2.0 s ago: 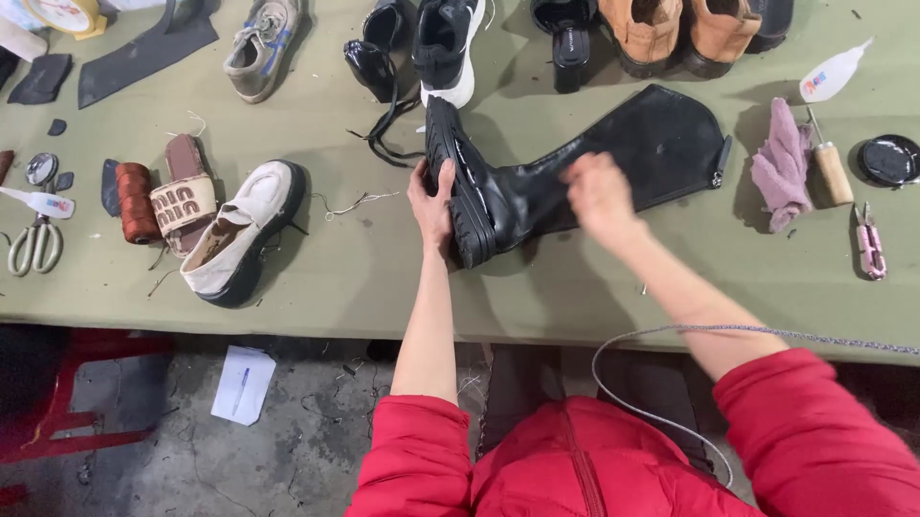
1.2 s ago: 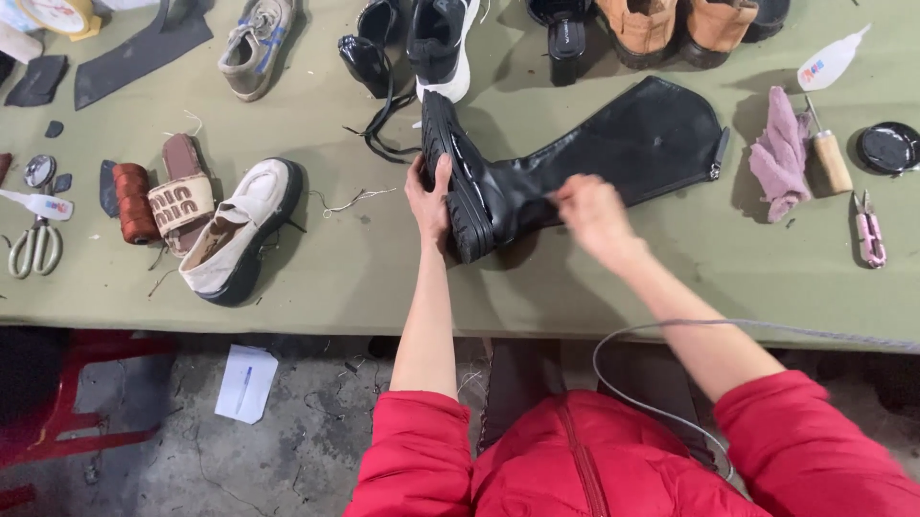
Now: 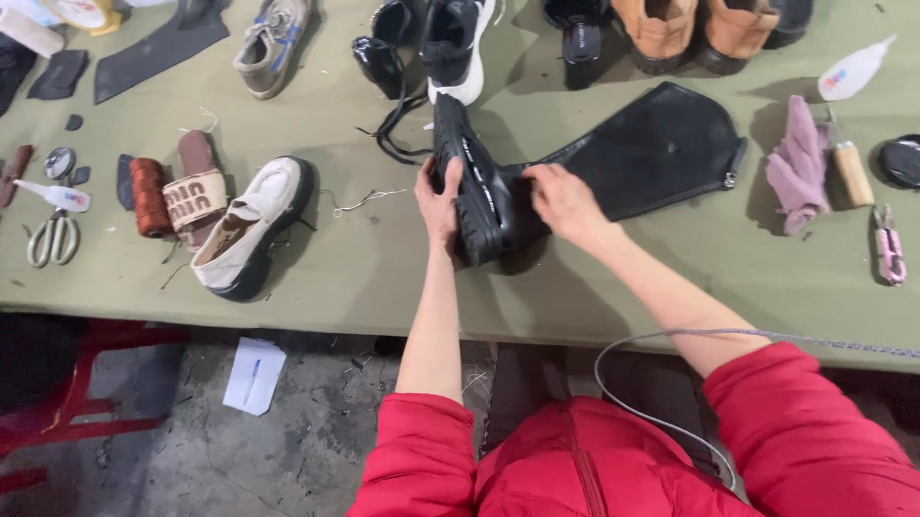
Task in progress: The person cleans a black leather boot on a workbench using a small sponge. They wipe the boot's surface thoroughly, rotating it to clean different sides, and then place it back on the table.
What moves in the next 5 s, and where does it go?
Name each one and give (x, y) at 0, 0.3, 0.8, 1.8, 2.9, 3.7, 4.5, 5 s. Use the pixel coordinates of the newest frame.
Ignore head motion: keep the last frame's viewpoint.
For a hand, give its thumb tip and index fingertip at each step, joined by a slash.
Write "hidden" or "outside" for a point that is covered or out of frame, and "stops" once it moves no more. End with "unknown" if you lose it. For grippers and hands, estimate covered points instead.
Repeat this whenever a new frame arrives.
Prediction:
tall black leather boot: (578, 172) (582, 168) (582, 169) (585, 168) (577, 182) (594, 179) (561, 198) (555, 192)
small brown sponge: (526, 172) (533, 195) (495, 156) (492, 125) (751, 89) stops
pink cloth glove: (799, 164) (799, 164) (799, 164) (799, 164) (829, 155) (840, 165) (870, 209) (796, 255)
left hand: (460, 162)/(434, 158) (460, 161)/(433, 157) (457, 162)/(431, 156) (462, 158)/(435, 151) (463, 165)/(443, 161) (481, 195)/(448, 186) (451, 223)/(439, 196) (442, 220)/(430, 195)
right hand: (539, 196)/(526, 174) (535, 204)/(529, 181) (495, 163)/(484, 146) (485, 127)/(488, 120) (806, 187)/(810, 171) (786, 200)/(785, 187) (791, 189)/(785, 203) (688, 147)/(713, 152)

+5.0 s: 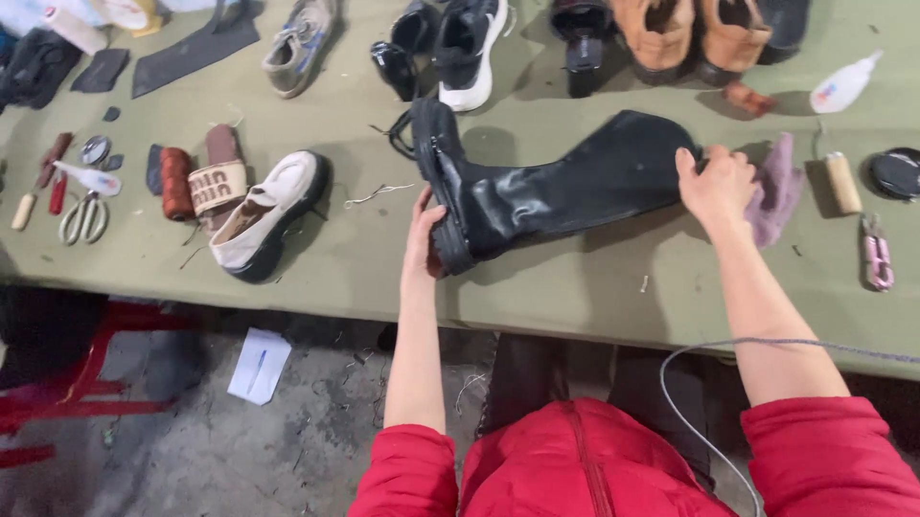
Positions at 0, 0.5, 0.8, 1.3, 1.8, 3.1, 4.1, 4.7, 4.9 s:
tall black leather boot: (553, 190) (571, 197) (618, 181) (619, 188) (608, 190) (599, 194) (608, 196) (607, 225) (604, 227)
small brown sponge: (746, 99) (746, 99) (746, 99) (746, 99) (746, 99) (746, 99) (727, 111) (706, 169) (704, 169)
left hand: (443, 209)/(433, 187) (445, 205)/(427, 180) (477, 182)/(458, 155) (483, 172)/(471, 140) (463, 177)/(466, 147) (468, 173)/(452, 140) (476, 171)/(459, 160) (471, 194)/(473, 161) (484, 190)/(480, 158)
right hand: (683, 151)/(708, 158) (696, 184)/(733, 171) (770, 180)/(807, 150) (763, 206)/(780, 175) (750, 221)/(769, 221) (741, 198)/(743, 187) (727, 114)/(731, 107) (696, 184)/(699, 160) (692, 183)/(701, 161)

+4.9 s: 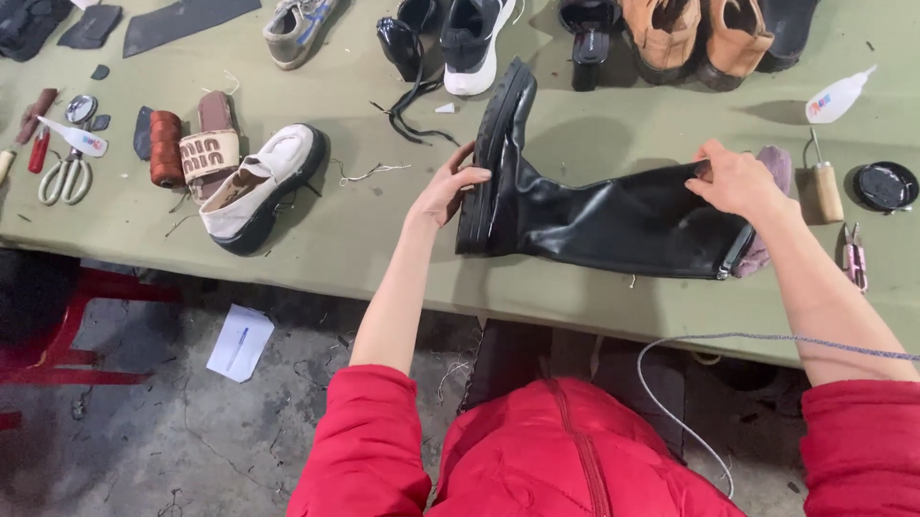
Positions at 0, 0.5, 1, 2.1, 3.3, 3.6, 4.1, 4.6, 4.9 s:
tall black leather boot: (601, 220) (597, 216) (596, 212) (621, 212) (622, 211) (625, 210) (619, 217) stops
small brown sponge: (701, 169) (706, 173) (710, 173) (559, 170) (557, 171) (555, 168) hidden hidden hidden
left hand: (486, 174)/(482, 143) (480, 179)/(470, 155) (472, 169)/(452, 155) (519, 182)/(490, 155) (517, 184)/(490, 154) (514, 181)/(488, 153) stops
right hand: (689, 182)/(700, 162) (692, 180)/(708, 163) (696, 177)/(712, 166) (529, 172)/(538, 175) (528, 170)/(539, 171) (528, 168)/(543, 168) (648, 173)/(664, 153) (658, 147)/(684, 126) (702, 123)/(730, 77)

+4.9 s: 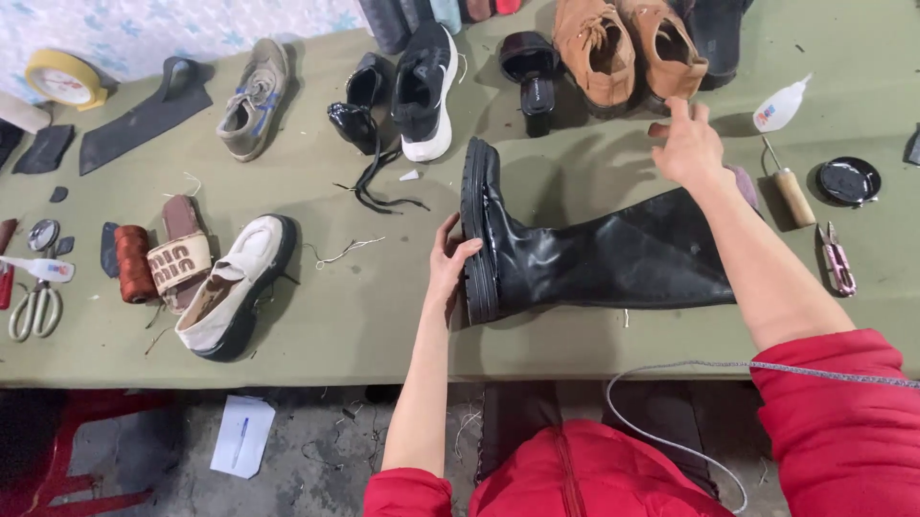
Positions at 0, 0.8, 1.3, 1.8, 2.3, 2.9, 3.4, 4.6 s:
pink thread snips: (837, 263) (837, 263) (837, 263) (876, 243) (887, 253) stops
left hand: (482, 242)/(456, 214) (494, 212)/(460, 190) (465, 252)/(457, 236) (460, 258)/(463, 238) (462, 256)/(464, 245) (498, 271)/(471, 237) (480, 265)/(465, 242) (468, 265)/(462, 244)
right hand: (656, 151)/(672, 105) (649, 206)/(663, 192) (734, 205)/(737, 192) (870, 238)/(894, 245) (733, 211)/(733, 203) (630, 249)/(641, 221) (665, 209)/(672, 195) (659, 166)/(684, 150)

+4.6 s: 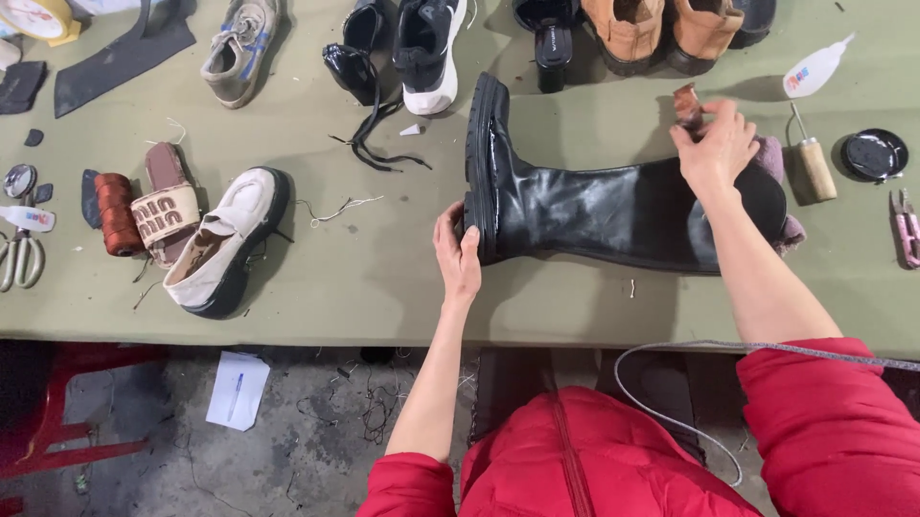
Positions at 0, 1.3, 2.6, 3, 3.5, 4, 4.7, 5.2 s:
small brown sponge: (689, 108) (907, 141) (887, 143) (820, 115) (544, 141) (673, 148) (531, 173) (556, 170)
right hand: (678, 131)/(706, 114) (906, 137)/(912, 135) (894, 148)/(899, 143) (828, 125)/(828, 115) (552, 151)/(549, 133) (680, 164)/(680, 147) (538, 187)/(540, 176) (563, 184)/(564, 177)

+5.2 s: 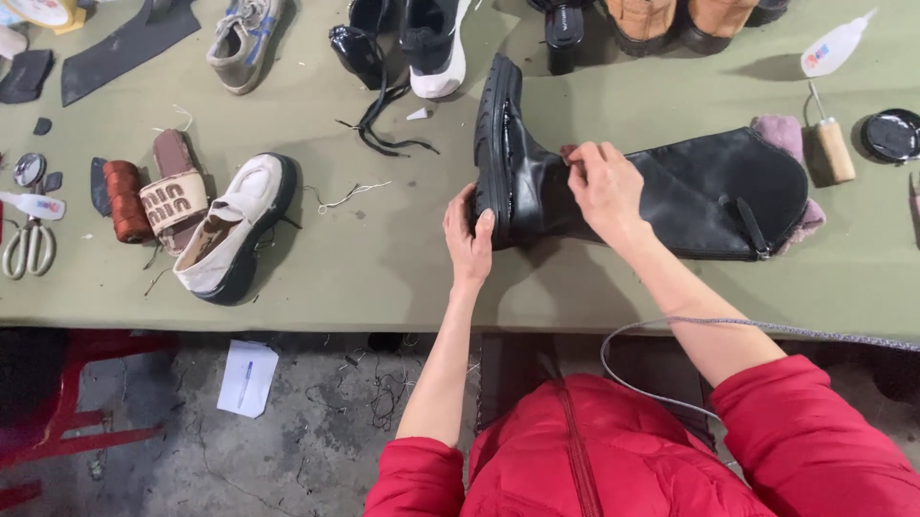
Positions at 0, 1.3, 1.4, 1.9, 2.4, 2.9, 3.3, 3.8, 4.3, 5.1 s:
small brown sponge: (569, 152) (545, 175) (567, 172) (647, 169) (754, 154) (570, 181) (534, 198) (616, 189) (743, 194) (632, 202)
right hand: (575, 168)/(577, 160) (548, 195)/(551, 185) (566, 193)/(569, 187) (658, 179)/(666, 176) (757, 171)/(765, 167) (569, 199)/(577, 182) (533, 215)/(540, 200) (622, 201)/(625, 192) (751, 200)/(751, 194) (641, 215)/(642, 210)

